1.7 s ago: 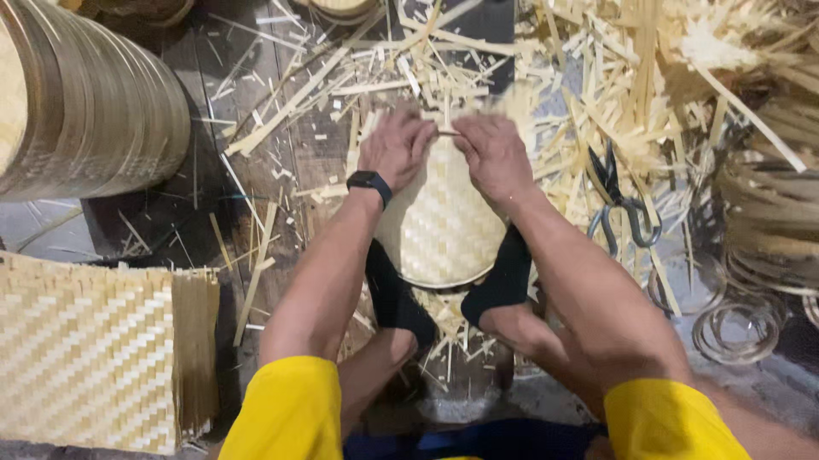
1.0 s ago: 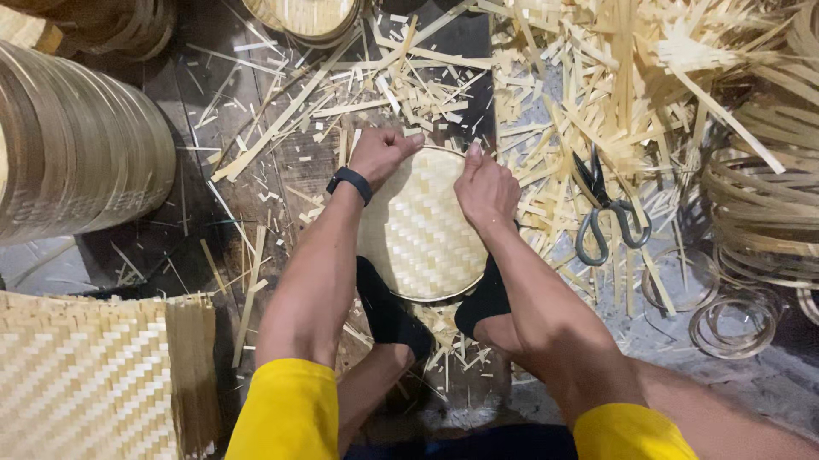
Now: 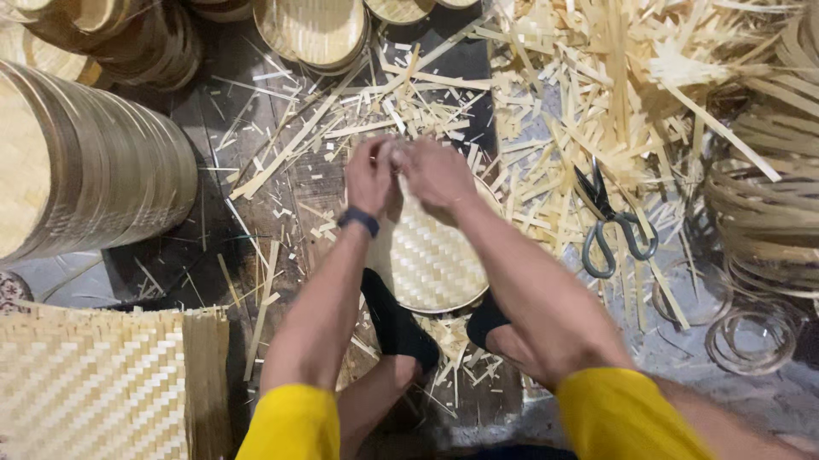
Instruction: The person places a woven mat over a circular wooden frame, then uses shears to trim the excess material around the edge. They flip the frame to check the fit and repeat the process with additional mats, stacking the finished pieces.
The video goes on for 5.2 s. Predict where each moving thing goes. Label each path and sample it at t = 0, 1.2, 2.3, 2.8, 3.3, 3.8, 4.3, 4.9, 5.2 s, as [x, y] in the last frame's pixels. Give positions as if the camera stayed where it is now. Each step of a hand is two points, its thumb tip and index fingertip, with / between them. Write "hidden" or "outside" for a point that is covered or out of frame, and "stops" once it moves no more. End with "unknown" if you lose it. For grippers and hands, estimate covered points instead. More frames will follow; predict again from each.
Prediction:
round woven bamboo tray: [429, 240] [426, 246] [430, 244] [429, 244] [432, 247] [433, 244] [440, 250] stops
metal shears: [609, 218] [609, 218] [597, 220] [594, 226] [576, 251] [550, 245] [519, 220] [514, 210] [530, 211]
left hand: [391, 152]/[388, 154] [327, 228]/[331, 239] [476, 257]/[408, 201] [473, 274]/[436, 200] [468, 261]/[419, 202] [464, 268]/[434, 201] [465, 269]/[421, 198] [454, 292]/[456, 207] [483, 260]/[407, 211]
right hand: [406, 161]/[422, 169] [531, 270]/[539, 257] [574, 226]/[600, 211] [583, 263]/[599, 250] [543, 265]/[547, 262] [523, 259]/[542, 263] [527, 233]/[548, 223] [521, 222]/[544, 207] [534, 225]/[554, 205]

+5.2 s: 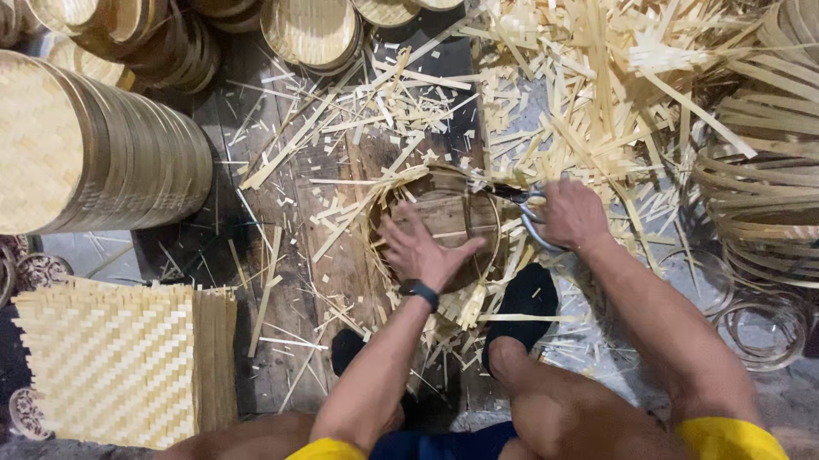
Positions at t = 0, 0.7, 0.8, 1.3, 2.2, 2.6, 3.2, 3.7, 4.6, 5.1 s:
round woven bamboo tray: [435, 233] [436, 233] [437, 233] [432, 234] [427, 242] [422, 240] [423, 240] [419, 239] stops
round wooden mold: [435, 233] [437, 233] [438, 233] [431, 234] [427, 242] [422, 240] [423, 240] [420, 239] stops
metal shears: [520, 197] [521, 204] [522, 204] [511, 198] [508, 211] [507, 212] [504, 219] [487, 200] [486, 202] [485, 209]
left hand: [476, 246]/[403, 197] [453, 279]/[435, 194] [449, 280]/[437, 195] [471, 241]/[401, 201] [448, 283]/[440, 210] [464, 261]/[407, 198] [462, 263]/[405, 198] [453, 275]/[415, 196] [455, 259]/[411, 199] [452, 267]/[419, 201]
right hand: [529, 214]/[550, 195] [535, 207]/[544, 201] [534, 205]/[546, 197] [529, 209]/[540, 189] [516, 211]/[528, 195] [517, 224]/[530, 200] [505, 227]/[530, 207] [513, 215]/[524, 212] [512, 205]/[521, 205] [507, 223]/[520, 215]

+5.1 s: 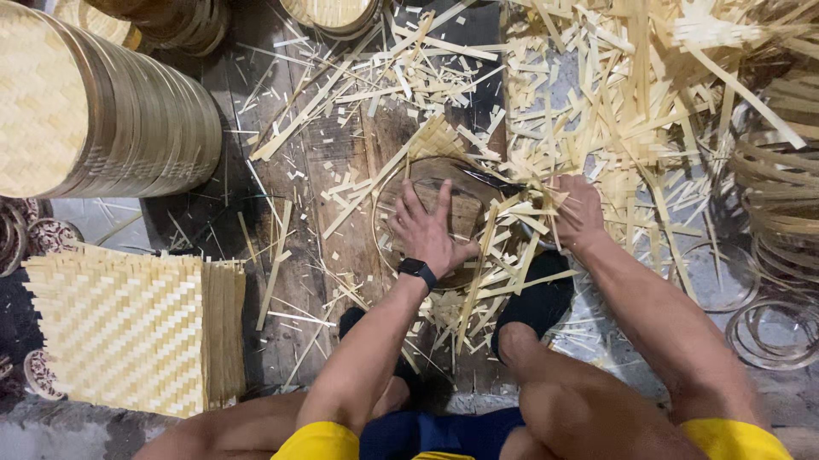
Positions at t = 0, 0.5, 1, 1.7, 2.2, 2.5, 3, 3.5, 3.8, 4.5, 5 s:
round woven bamboo tray: [440, 222] [440, 222] [439, 219] [444, 223] [444, 226] [444, 224] [455, 215] [455, 201] [459, 211] [462, 232] [463, 232]
round wooden mold: [440, 222] [440, 222] [439, 219] [444, 223] [444, 226] [444, 224] [454, 215] [454, 202] [458, 211] [461, 235] [462, 233]
metal shears: [514, 189] [519, 194] [522, 182] [519, 187] [517, 181] [525, 178] [645, 125] [660, 207] [642, 151] [621, 168] [621, 168]
left hand: [476, 248]/[446, 178] [479, 249]/[450, 177] [471, 256]/[462, 185] [455, 274]/[478, 211] [448, 279]/[480, 223] [441, 281]/[482, 229] [468, 260]/[486, 203] [496, 209]/[460, 155] [460, 192]/[427, 185] [476, 169]/[462, 167] [427, 156]/[418, 161]
right hand: [537, 205]/[551, 197] [529, 229]/[549, 206] [551, 191]/[559, 196] [534, 191]/[552, 196] [544, 191]/[556, 180] [554, 191]/[564, 179] [609, 155]/[625, 177] [629, 205]/[648, 215] [629, 181]/[658, 181] [518, 210]/[526, 213] [531, 212]/[533, 215]

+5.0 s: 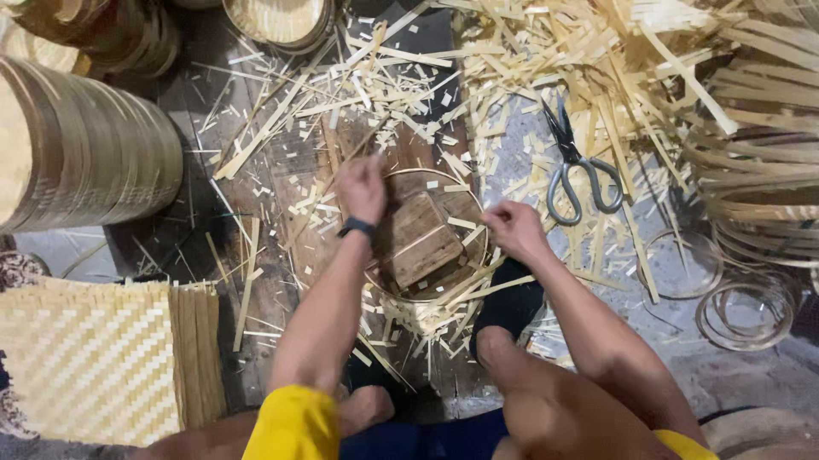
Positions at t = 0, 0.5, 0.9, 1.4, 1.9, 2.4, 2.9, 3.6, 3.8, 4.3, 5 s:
round woven bamboo tray: [424, 235] [418, 238] [410, 222] [411, 216] [416, 214] [409, 218] [399, 167] [319, 187] [354, 194] [406, 184] [54, 89]
round wooden mold: [424, 236] [415, 239] [407, 222] [409, 216] [414, 214] [408, 218] [420, 193] [436, 199] [435, 183] stops
left hand: [382, 162]/[375, 167] [360, 215]/[354, 214] [354, 250]/[358, 245] [367, 258]/[365, 258] [351, 190]/[342, 190] [352, 226]/[345, 230] [359, 214]/[355, 184] [205, 196]/[238, 196] [258, 215]/[281, 210] [362, 253]/[354, 237] [139, 198]/[145, 194]
right hand: [488, 212]/[491, 214] [476, 234]/[481, 237] [466, 251]/[465, 253] [466, 242]/[473, 245] [472, 236]/[485, 236] [392, 261]/[443, 167] [393, 234]/[469, 153] [479, 232]/[464, 219] [485, 232]/[472, 230] [485, 249]/[488, 250] [597, 244]/[613, 241]

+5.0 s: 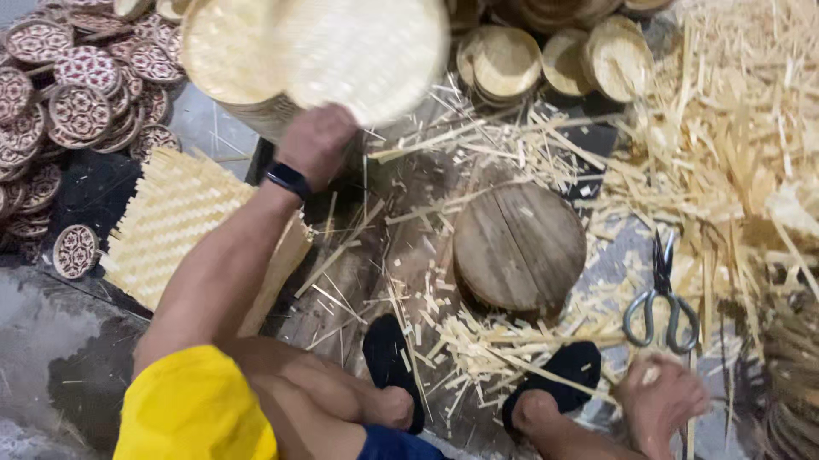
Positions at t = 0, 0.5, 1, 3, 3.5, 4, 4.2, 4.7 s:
round woven bamboo tray: [358, 45] [256, 31] [252, 30] hidden [288, 62] [272, 55] [280, 45] [280, 45]
square woven bamboo mat: [179, 230] [179, 230] [179, 230] [179, 230] [179, 230] [179, 230] [179, 230] [196, 247]
left hand: [342, 137]/[348, 137] [286, 103]/[291, 100] [279, 102]/[285, 103] unknown
right hand: [639, 362]/[653, 366] [585, 379]/[606, 358] unknown

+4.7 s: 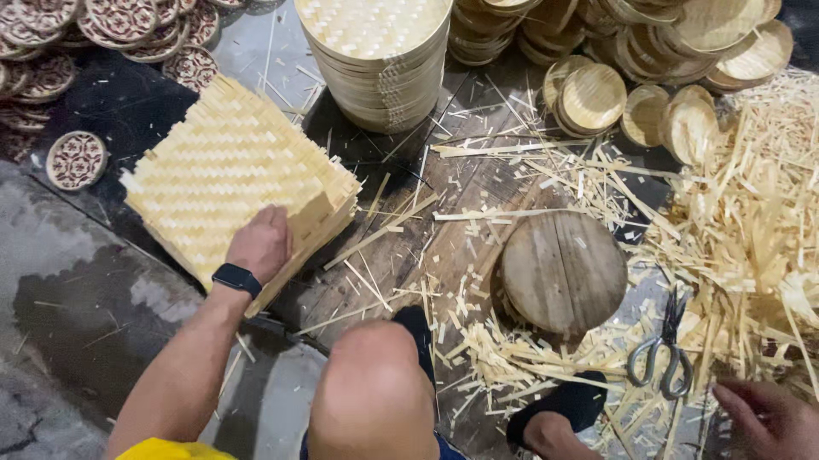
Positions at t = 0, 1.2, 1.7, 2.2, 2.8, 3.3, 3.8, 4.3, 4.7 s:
square woven bamboo mat: [228, 183] [558, 276] [558, 291] [577, 299] stops
thin bamboo hoop: hidden hidden hidden outside outside [691, 455] [729, 260] [634, 336] [627, 311]
left hand: [289, 231]/[282, 218] [474, 248]/[457, 247] [474, 253]/[453, 226] [455, 221]/[432, 193] [791, 374]/outside [764, 266]/[673, 328] [586, 179]/[605, 208] [670, 240]/[637, 261] [611, 200]/[590, 226]
right hand: [718, 393]/[724, 386] [580, 319]/[582, 318] outside outside outside [710, 351]/[734, 355] outside [767, 317]/[724, 334] [759, 310]/[724, 331]

